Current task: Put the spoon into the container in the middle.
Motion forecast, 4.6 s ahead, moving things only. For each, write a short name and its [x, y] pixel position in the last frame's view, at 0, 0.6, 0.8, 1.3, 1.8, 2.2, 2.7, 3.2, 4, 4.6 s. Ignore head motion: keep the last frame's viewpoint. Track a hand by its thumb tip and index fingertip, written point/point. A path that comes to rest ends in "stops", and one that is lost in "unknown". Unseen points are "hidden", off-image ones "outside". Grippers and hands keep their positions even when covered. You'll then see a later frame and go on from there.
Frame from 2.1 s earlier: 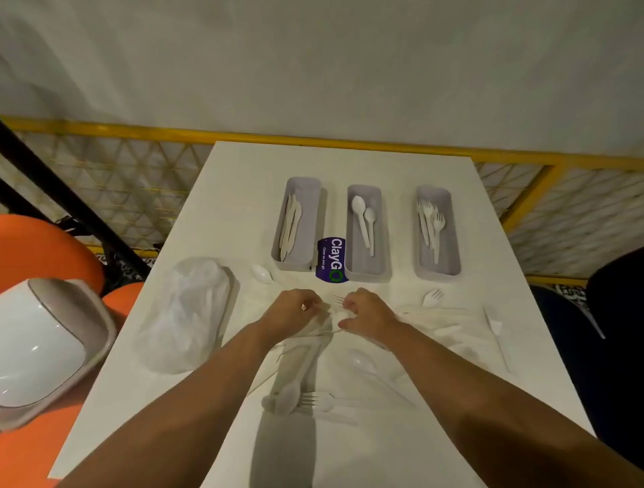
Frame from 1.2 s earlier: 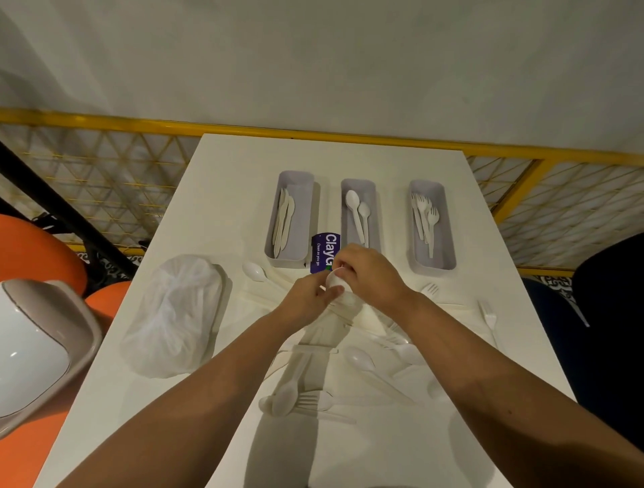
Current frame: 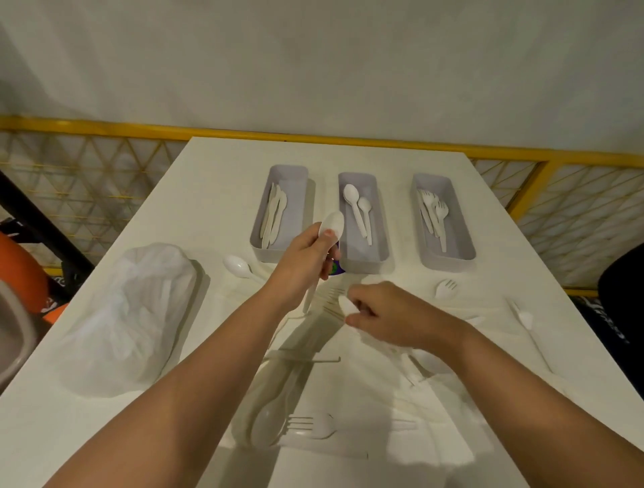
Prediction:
white plastic spoon: [321, 255] [323, 260] [306, 259] [287, 224] [287, 231] [298, 241] [304, 246] [313, 215] [369, 208] [365, 214]
white plastic spoon: [377, 337] [330, 262] [308, 261] [287, 227] [287, 234] [298, 243] [305, 247] [314, 216] hidden hidden
white plastic spoon: [283, 396] [283, 396] [283, 396] [276, 398] [293, 369] [314, 252] [312, 247] [313, 217] hidden hidden
left hand: [332, 231]/[338, 248] [329, 203]/[358, 215] [314, 199]/[335, 227] [284, 195]/[300, 197] [289, 199]/[304, 201] [285, 188]/[319, 210] [306, 209]/[323, 217] [313, 181]/[326, 197] [336, 234]/[335, 224] [337, 234]/[336, 216]
right hand: [343, 315]/[362, 319] [333, 197]/[335, 214] [322, 210]/[312, 223] [292, 381]/[273, 374] [296, 365]/[293, 358] [318, 252]/[315, 258] [314, 240]/[306, 244] [313, 236]/[301, 233] [373, 219]/[376, 197] [365, 222]/[364, 212]

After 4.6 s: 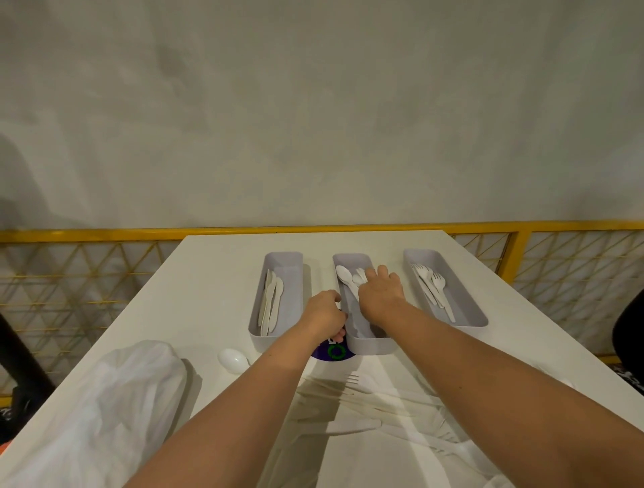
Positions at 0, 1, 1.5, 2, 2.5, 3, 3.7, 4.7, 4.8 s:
cream plastic knife: hidden [319, 382] [310, 382] [289, 349] [317, 357] [282, 362] [263, 353] [271, 328] [269, 322]
cream plastic knife: hidden hidden hidden [347, 377] [346, 353] [293, 361] [274, 356] [273, 331] [271, 324]
left hand: [340, 312]/[336, 294] [298, 324]/[307, 332] [255, 326]/[269, 330] [273, 318]/[289, 324] [306, 309]/[335, 312] [275, 307]/[300, 313] [261, 309]/[275, 312] [254, 294]/[272, 300] [254, 287]/[270, 296]
right hand: [367, 297]/[364, 289] [322, 390]/[330, 377] [330, 375]/[345, 394] [324, 363]/[322, 375] [310, 310]/[308, 316] [312, 342]/[310, 344] [331, 369]/[329, 362] [265, 325]/[271, 312] [267, 324]/[267, 305]

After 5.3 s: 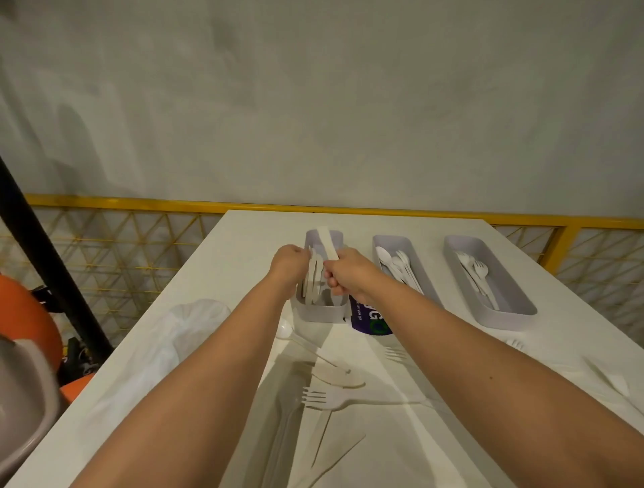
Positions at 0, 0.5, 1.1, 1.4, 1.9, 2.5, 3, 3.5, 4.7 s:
cream plastic knife: [331, 256] [323, 276] [328, 277] stops
white plastic spoon: [310, 346] [310, 346] [310, 346] [310, 346] [322, 349] [265, 309] [268, 315] [287, 328] [326, 342]
white plastic spoon: [283, 423] [283, 423] [283, 423] [283, 423] [283, 423] [283, 423] [274, 435] [327, 375] [323, 335]
left hand: [308, 250]/[310, 256] [292, 285]/[302, 281] [285, 275]/[289, 274] [297, 289]/[293, 289] [289, 282]/[264, 269] [267, 278]/[281, 279] [274, 281]/[288, 285] [293, 288]/[305, 296] [327, 313]/[330, 302]
right hand: [328, 268]/[320, 269] [322, 276]/[325, 274] [320, 284]/[312, 282] [308, 345]/[315, 340] [321, 335]/[331, 342] [304, 397]/[265, 390] [295, 406]/[280, 399] [330, 357]/[324, 357] outside

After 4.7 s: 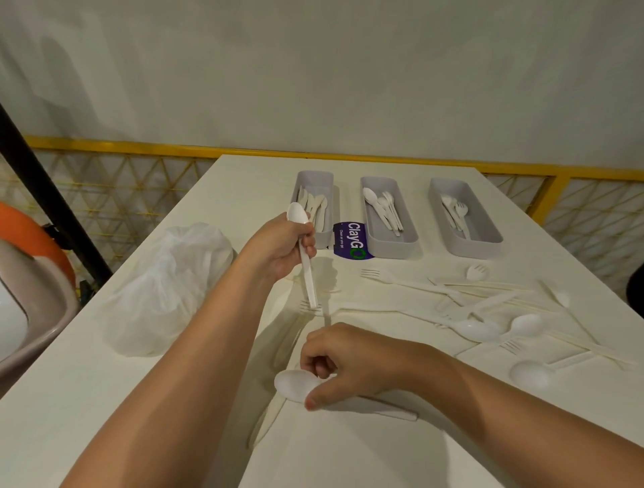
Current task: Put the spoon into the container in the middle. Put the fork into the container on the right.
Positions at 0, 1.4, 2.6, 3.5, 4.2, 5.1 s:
white plastic spoon: [304, 252] [344, 206] [374, 212] stops
white plastic spoon: [305, 254] [345, 208] hidden hidden hidden hidden
white plastic spoon: [337, 396] [346, 212] hidden hidden hidden hidden
white plastic fork: [352, 307] [352, 307] [352, 307] [350, 308] [373, 255] [344, 246]
white plastic fork: [388, 379] [388, 379] [388, 379] [388, 379] [388, 379] [388, 358]
left hand: [308, 232]/[310, 221] [335, 188]/[351, 190] [362, 226]/[367, 221] [352, 240]/[351, 237] [321, 187]/[373, 215] [343, 210]/[359, 219]
right hand: [304, 401]/[313, 378] [341, 211]/[336, 211] [375, 214]/[382, 208] [363, 316]/[362, 304] [381, 272]/[385, 273] [354, 355]/[368, 348]

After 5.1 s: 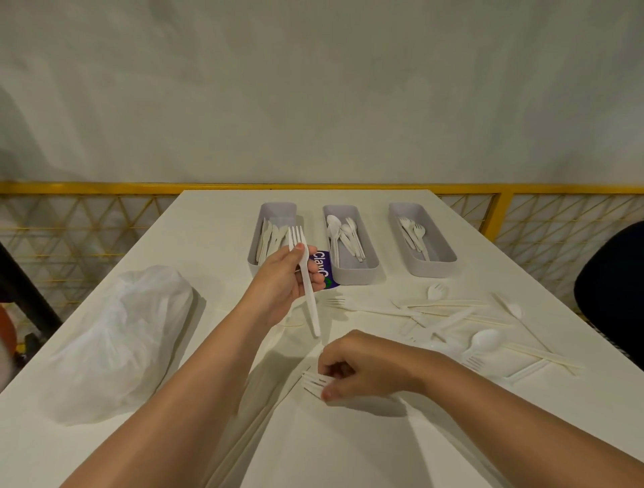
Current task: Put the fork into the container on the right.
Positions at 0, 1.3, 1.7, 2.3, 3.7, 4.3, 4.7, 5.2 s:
white plastic fork: [306, 279] [321, 287] [315, 283] [332, 277] [428, 212] [422, 232] stops
white plastic fork: [357, 390] [322, 289] [316, 285] [333, 279] [427, 214] hidden hidden hidden
white plastic fork: [367, 307] [367, 307] [367, 305] [344, 252] [429, 213] hidden hidden hidden
left hand: [302, 243]/[319, 251] [322, 248]/[338, 259] [324, 249]/[332, 256] [316, 232]/[340, 241] [403, 220]/[410, 219] [418, 252]/[411, 235] [421, 253]/[411, 240] [407, 240]/[404, 220]
right hand: [321, 393]/[335, 383] [370, 301]/[364, 298] [363, 298]/[366, 300] [350, 250]/[347, 247] [432, 222]/[426, 231] [430, 231]/[427, 221] [425, 242]/[424, 237] [416, 219]/[409, 216]

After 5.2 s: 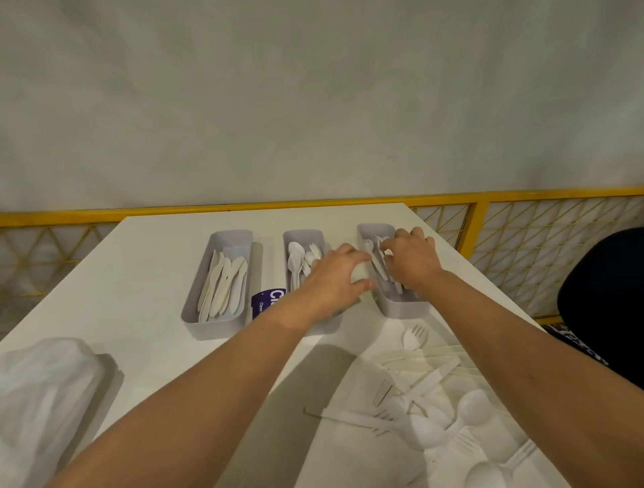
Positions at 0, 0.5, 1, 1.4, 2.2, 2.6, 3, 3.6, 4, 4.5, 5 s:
cream plastic knife: hidden hidden [224, 400] [232, 372] [187, 425] [206, 425] [258, 377] [248, 383] [240, 368] [240, 355] [223, 314]
cream plastic knife: hidden outside outside outside outside [228, 432] [281, 374] [265, 350] [258, 345] [265, 340] [246, 301]
cream plastic knife: outside outside outside outside outside outside outside outside [323, 471] [264, 357] [231, 314]
left hand: [375, 279]/[372, 253] [256, 327]/[264, 322] [202, 390]/[224, 375] [223, 364]/[230, 369] [223, 425]/[202, 421] [230, 405]/[207, 418] [274, 372]/[288, 378] [275, 358]/[267, 373] [255, 339]/[259, 361] [246, 322]/[279, 329] [216, 271]/[239, 276]
right hand: [386, 248]/[379, 243] [296, 319]/[291, 323] [240, 399]/[246, 395] [258, 370]/[267, 376] [234, 485]/[225, 471] [264, 443]/[261, 445] [300, 336]/[295, 345] outside [308, 484]/[292, 475] [258, 330]/[257, 320] [217, 304]/[223, 299]

